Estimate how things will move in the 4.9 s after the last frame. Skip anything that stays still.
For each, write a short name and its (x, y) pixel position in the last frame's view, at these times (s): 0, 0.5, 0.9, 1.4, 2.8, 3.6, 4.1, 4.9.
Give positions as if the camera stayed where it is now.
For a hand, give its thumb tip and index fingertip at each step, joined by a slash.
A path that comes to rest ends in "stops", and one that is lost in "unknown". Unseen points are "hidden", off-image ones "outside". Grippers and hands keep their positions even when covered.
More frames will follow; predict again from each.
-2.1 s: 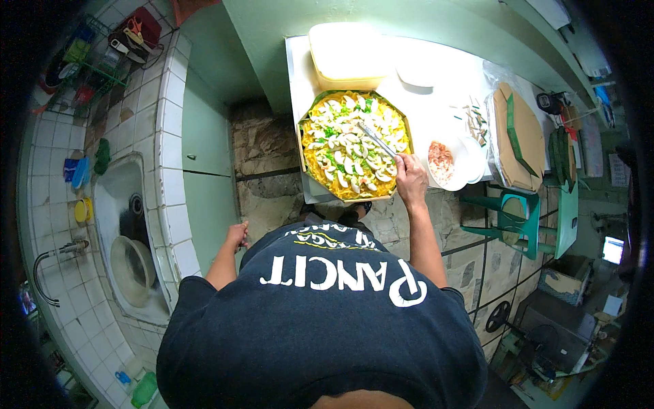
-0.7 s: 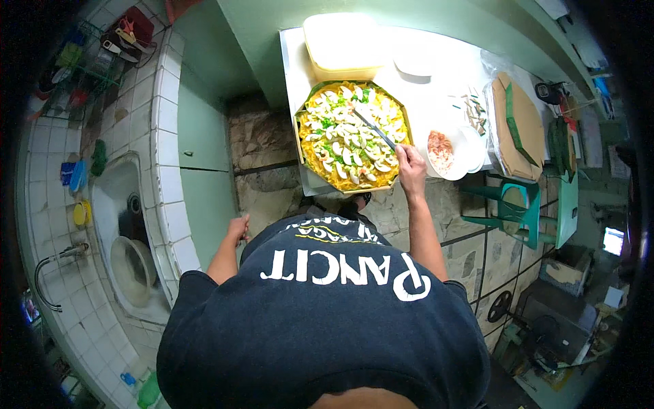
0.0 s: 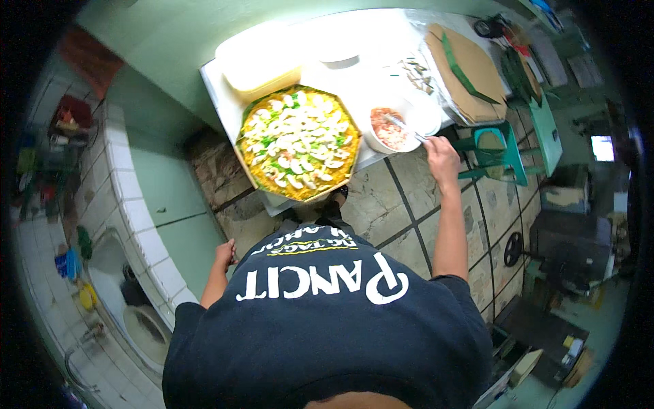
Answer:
metal tongs: (407, 128) (418, 140) (414, 132) (411, 142) (411, 137) (360, 145) (348, 129) (407, 137)
right hand: (426, 141)/(427, 140) (438, 145)/(441, 146) (428, 142)/(432, 141) (431, 147)/(433, 147) (430, 151)/(431, 148) (381, 157)/(381, 148) (371, 141)/(372, 133) (425, 147)/(427, 147)

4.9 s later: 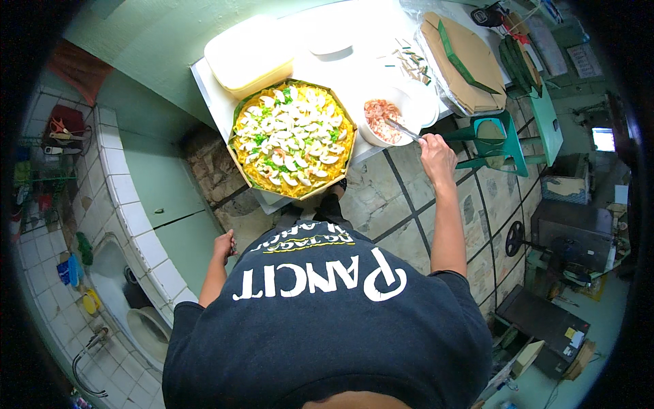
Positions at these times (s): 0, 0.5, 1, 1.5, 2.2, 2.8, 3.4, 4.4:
metal tongs: (404, 130) (401, 136) (408, 133) (412, 131) (350, 107) (410, 131) (334, 149) (414, 123)
right hand: (423, 140)/(425, 140) (416, 142)/(421, 144) (425, 141)/(431, 144) (429, 136)/(431, 138) (384, 122)/(382, 122) (426, 140)/(431, 140) (364, 152)/(363, 151) (430, 129)/(435, 134)

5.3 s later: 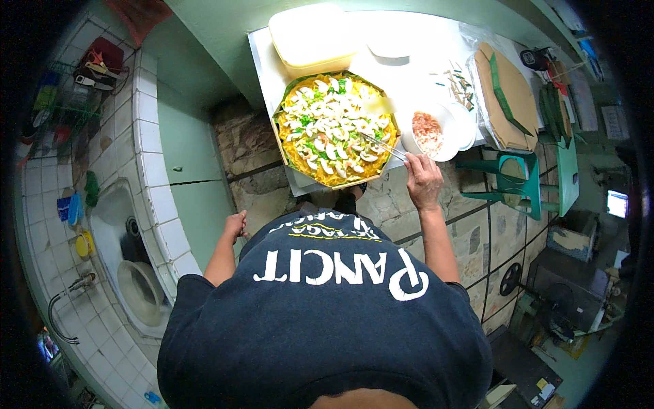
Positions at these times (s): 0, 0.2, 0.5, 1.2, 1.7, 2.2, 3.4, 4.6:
metal tongs: (386, 147) (386, 146) (382, 156) (361, 172) (451, 150) (449, 154) (398, 167) (334, 105)
left hand: (246, 210)/(245, 221) (245, 212)/(245, 223) (247, 210)/(246, 221) (246, 210)/(246, 222) (246, 210)/(245, 221) (247, 208)/(246, 219) (248, 208)/(246, 219) (242, 227)/(243, 237)
right hand: (407, 163)/(409, 154) (409, 163)/(411, 157) (407, 169)/(409, 167) (389, 179)/(390, 174) (467, 162)/(469, 164) (466, 162)/(468, 164) (421, 181)/(422, 177) (357, 115)/(359, 108)

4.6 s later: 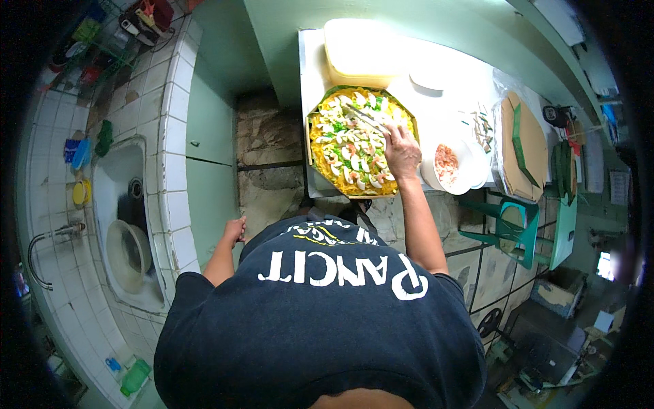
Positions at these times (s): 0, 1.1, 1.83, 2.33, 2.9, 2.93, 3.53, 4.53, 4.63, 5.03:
metal tongs: (368, 120) (377, 120) (355, 135) (371, 113) (499, 168) (498, 171) (481, 166) (504, 145) (489, 140) (487, 131)
round white plastic lid: (477, 167) (477, 167) (477, 167) (477, 167) (477, 167) (477, 167) (476, 163) (473, 160) (460, 166) (455, 166)
left hand: (245, 216)/(244, 226) (248, 212)/(247, 223) (249, 216)/(247, 226) (248, 213)/(246, 223) (250, 214)/(248, 224) (251, 214)/(249, 224) (284, 245)/(284, 256) (289, 254)/(288, 265) (289, 250)/(290, 261) (265, 196)/(268, 210)
right hand: (387, 134)/(390, 128) (401, 132)/(401, 132) (378, 142)/(381, 143) (389, 121)/(392, 123) (492, 178)/(491, 180) (491, 181)/(491, 184) (477, 184)/(482, 178) (489, 155)/(487, 154) (475, 156)/(473, 156) (479, 148)/(480, 143)

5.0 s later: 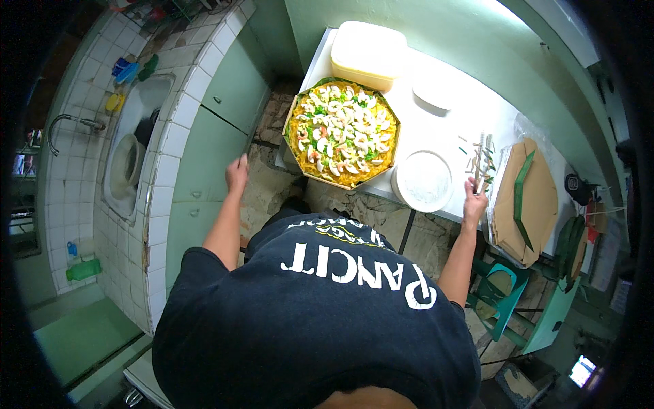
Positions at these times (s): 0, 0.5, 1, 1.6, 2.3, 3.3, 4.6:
metal tongs: (483, 164) (438, 134) (335, 162) (330, 155) (329, 156) (389, 78) (385, 68)
yellow rectangular container lid: (369, 48) (369, 49) (370, 46) (366, 36) (376, 14) stops
left hand: (246, 156)/(246, 169) (344, 72)/(353, 50) (346, 69)/(353, 64) (351, 57)/(358, 53) outside (274, 99)/(272, 104) (222, 156)/(225, 158)
right hand: (469, 179)/(472, 174) (444, 156)/(428, 156) (343, 183)/(348, 183) (335, 178)/(338, 179) (334, 179)/(338, 180) (398, 83)/(404, 90) (392, 72)/(398, 75)

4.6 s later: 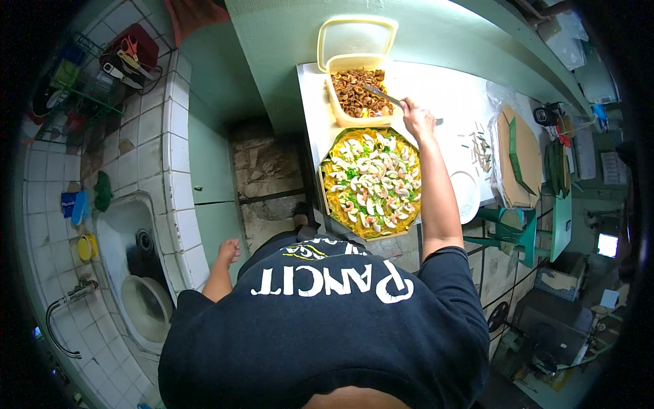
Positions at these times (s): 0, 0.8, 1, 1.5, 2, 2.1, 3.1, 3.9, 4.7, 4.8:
metal tongs: (385, 96) (405, 93) (396, 97) (385, 85) (385, 83) (396, 72) (431, 134) (401, 81) (371, 159) (375, 151)
brown meat piece: hidden hidden hidden hidden (370, 72) (377, 54) (405, 152) stops
left hand: (236, 240)/(239, 240) (241, 233)/(244, 233) (242, 231)/(244, 231) (241, 230)/(243, 230) (243, 223)/(245, 223) (243, 226)/(245, 226) (249, 217)/(251, 217) (240, 229)/(242, 230) stops
right hand: (397, 100)/(399, 100) (423, 108)/(422, 106) (410, 105)/(413, 107) (399, 89)/(401, 91) (399, 88)/(402, 89) (408, 95)/(410, 96) (445, 167)/(443, 167) (414, 89)/(416, 91) (388, 168)/(395, 168) (399, 154)/(404, 156)

